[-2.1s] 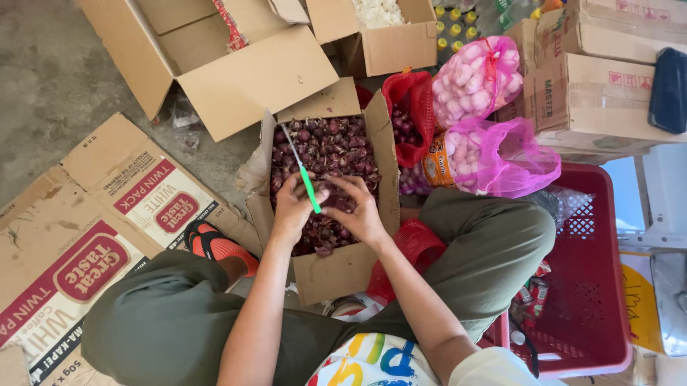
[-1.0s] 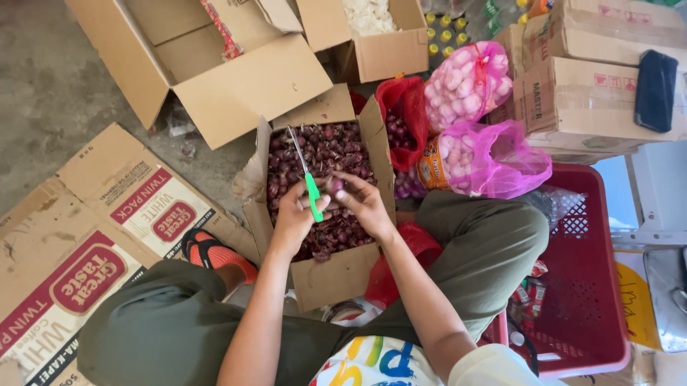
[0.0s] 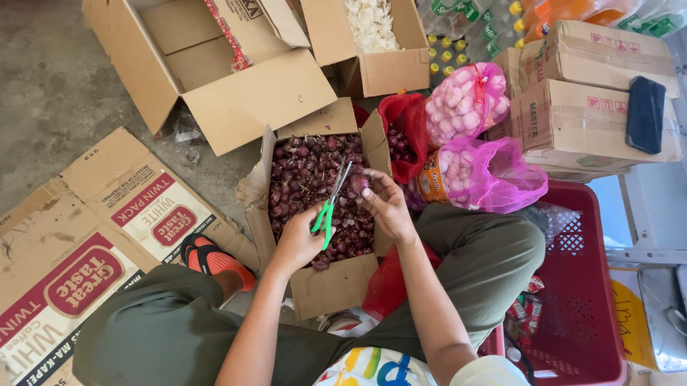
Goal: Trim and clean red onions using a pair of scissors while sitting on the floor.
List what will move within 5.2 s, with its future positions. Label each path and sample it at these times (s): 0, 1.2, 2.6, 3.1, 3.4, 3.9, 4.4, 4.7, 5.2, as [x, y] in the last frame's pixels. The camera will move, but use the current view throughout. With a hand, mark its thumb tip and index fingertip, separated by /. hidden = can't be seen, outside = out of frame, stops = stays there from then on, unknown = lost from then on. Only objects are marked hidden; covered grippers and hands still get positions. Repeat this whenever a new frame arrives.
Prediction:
green-handled scissors: [332, 200] [343, 210] [344, 195] [308, 181] [306, 183] [273, 170] [266, 169] [280, 169] [297, 172]
left hand: [334, 230]/[329, 208] [347, 238]/[351, 223] [325, 212]/[325, 200] [327, 205]/[302, 184] [321, 209]/[302, 188] [296, 195]/[276, 178] [289, 194]/[267, 177] [303, 195]/[281, 178] [314, 196]/[299, 180]
right hand: [365, 191]/[366, 171] [352, 197]/[356, 179] [345, 192]/[335, 186] [388, 186]/[375, 188] [409, 166]/[407, 159] [301, 238]/[295, 225] [336, 217]/[325, 215] [306, 209]/[308, 205] [322, 227]/[326, 206]

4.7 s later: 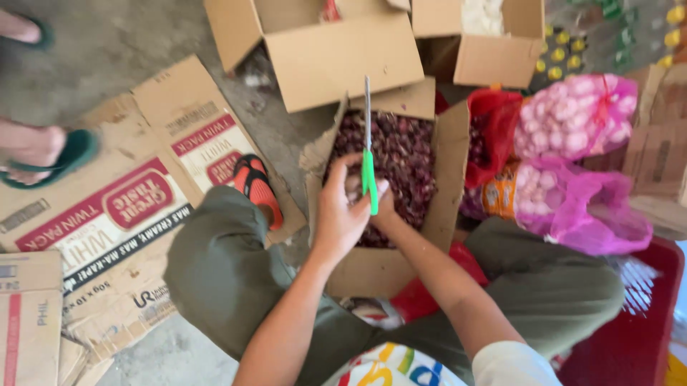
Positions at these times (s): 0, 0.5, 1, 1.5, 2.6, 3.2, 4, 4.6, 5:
green-handled scissors: [367, 152] [382, 159] [412, 178] [417, 181] [422, 189] [432, 198] [419, 188] [432, 197] [394, 173]
small red onion: hidden hidden [453, 149] [437, 160] [451, 174] [462, 177] [464, 179] [434, 192] [426, 198]
left hand: [384, 186]/[365, 162] [393, 189]/[380, 168] [399, 212]/[400, 172] [408, 212]/[406, 168] [407, 217]/[413, 180] [410, 229]/[420, 182] [414, 218]/[414, 186] [429, 221]/[429, 183] [417, 208]/[406, 175]
right hand: [358, 187]/[360, 183] [368, 210]/[378, 190] [464, 159]/[459, 137] [438, 175]/[448, 152] [464, 185]/[460, 161] [472, 185]/[468, 160] [476, 186]/[475, 162] [428, 200]/[436, 201] [426, 213]/[432, 189]

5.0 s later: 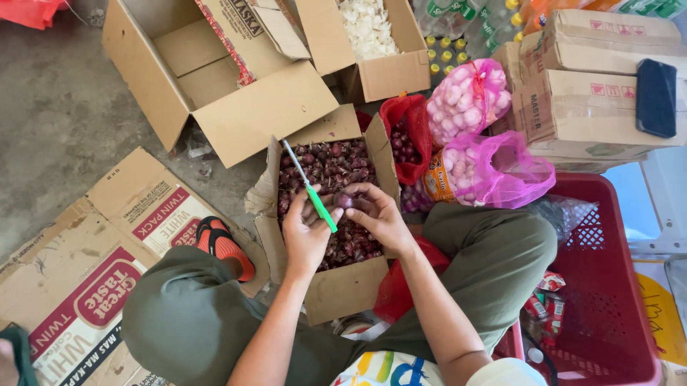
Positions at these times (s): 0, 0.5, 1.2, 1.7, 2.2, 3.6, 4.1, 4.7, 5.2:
green-handled scissors: [309, 189] [326, 200] [294, 185] [333, 203] [343, 208] [299, 191] [352, 213] [349, 208] [346, 207]
small red onion: [343, 202] [349, 209] [340, 208] [369, 180] [362, 196] hidden hidden hidden hidden
small red onion: hidden hidden hidden hidden hidden hidden [384, 174] [363, 194] [372, 184]
left hand: [339, 212]/[321, 188] [337, 216]/[326, 196] [324, 207]/[311, 192] [341, 231]/[328, 199] [343, 237]/[340, 206] [308, 217]/[290, 200] [346, 244]/[341, 206] [343, 239]/[339, 201] [345, 237]/[334, 198]
right hand: [348, 214]/[347, 192] [352, 219]/[347, 197] [363, 198]/[356, 194] [371, 192]/[374, 166] [359, 206]/[359, 186] [332, 226]/[332, 217] [388, 183]/[392, 166] [362, 206]/[366, 185] [374, 192]/[372, 169]

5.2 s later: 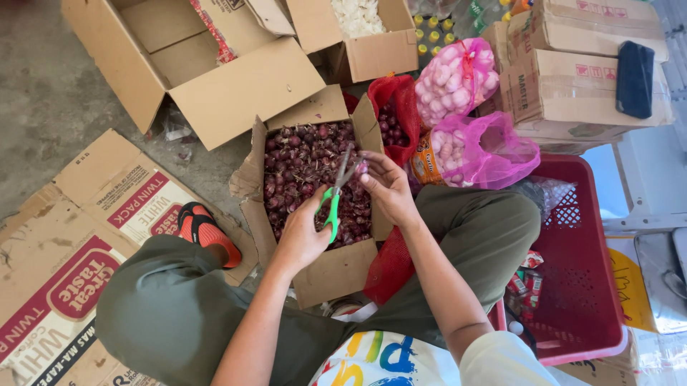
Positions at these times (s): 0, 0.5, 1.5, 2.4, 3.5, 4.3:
green-handled scissors: [336, 192] [341, 198] [326, 185] [288, 172] [336, 207] [337, 206]
small red onion: [362, 168] [361, 182] [332, 191] [317, 189] [366, 177] [365, 181]
left hand: [335, 222]/[323, 184] [329, 227]/[332, 193] [330, 201]/[317, 177] [315, 190]/[307, 177] [335, 238]/[337, 218] [337, 235]/[340, 224]
right hand: [364, 177]/[362, 154] [369, 176]/[354, 167] [332, 199]/[332, 185] [333, 200]/[332, 191] [368, 173]/[360, 173] [368, 178]/[364, 175]

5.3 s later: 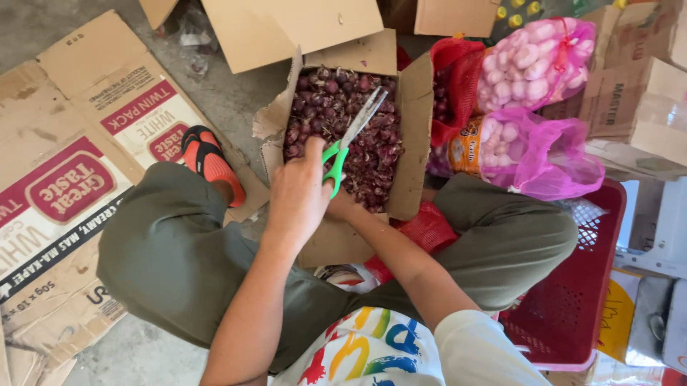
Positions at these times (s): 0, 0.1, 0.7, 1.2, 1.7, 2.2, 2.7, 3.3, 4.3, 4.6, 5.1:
green-handled scissors: [343, 146] [347, 145] [353, 143] [374, 152] [370, 151] [366, 145] [359, 138] [377, 174] [388, 174] [382, 161] [393, 170]
small red onion: hidden hidden [366, 153] [414, 148] [379, 161] [373, 156] [368, 152] [409, 145] [409, 159] [410, 145] [418, 145]
left hand: [332, 178]/[320, 149] [333, 181]/[322, 150] [345, 173]/[330, 149] [379, 184]/[366, 157] [383, 178]/[370, 143] [375, 167]/[366, 141] [372, 161]/[361, 138] [364, 205]/[368, 171] [391, 210]/[390, 190] [385, 194]/[374, 165] [376, 200]/[379, 159]
right hand: [313, 201]/[310, 192] [311, 197]/[310, 191] [358, 165]/[360, 146] [422, 149]/[421, 121] [382, 170]/[385, 159] [381, 166]/[385, 148] [394, 156]/[393, 160] [418, 150]/[415, 137] [421, 158]/[421, 149] [434, 149]/[417, 137] [432, 152]/[429, 135]

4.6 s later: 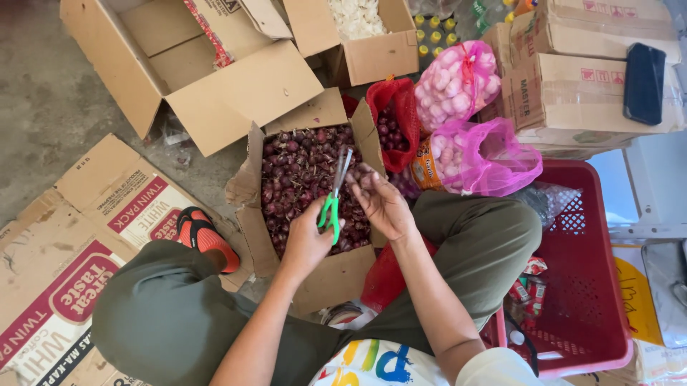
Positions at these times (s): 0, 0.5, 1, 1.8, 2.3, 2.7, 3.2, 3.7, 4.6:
green-handled scissors: [335, 194] [347, 199] [347, 200] [345, 198] [347, 197] [346, 199] [332, 187] [258, 168] [289, 176]
left hand: [344, 222]/[330, 199] [339, 229]/[332, 193] [355, 228]/[343, 197] [345, 225]/[341, 198] [345, 225]/[343, 200] [345, 228]/[345, 205] [341, 217]/[335, 193] [287, 193]/[270, 178] [303, 199]/[276, 177]
right hand: [378, 173]/[362, 167] [378, 176]/[373, 163] [372, 182]/[372, 167] [375, 179]/[366, 162] [374, 178]/[366, 164] [376, 173]/[361, 171] [376, 168]/[363, 169] [345, 168]/[343, 160] [333, 189]/[325, 184]

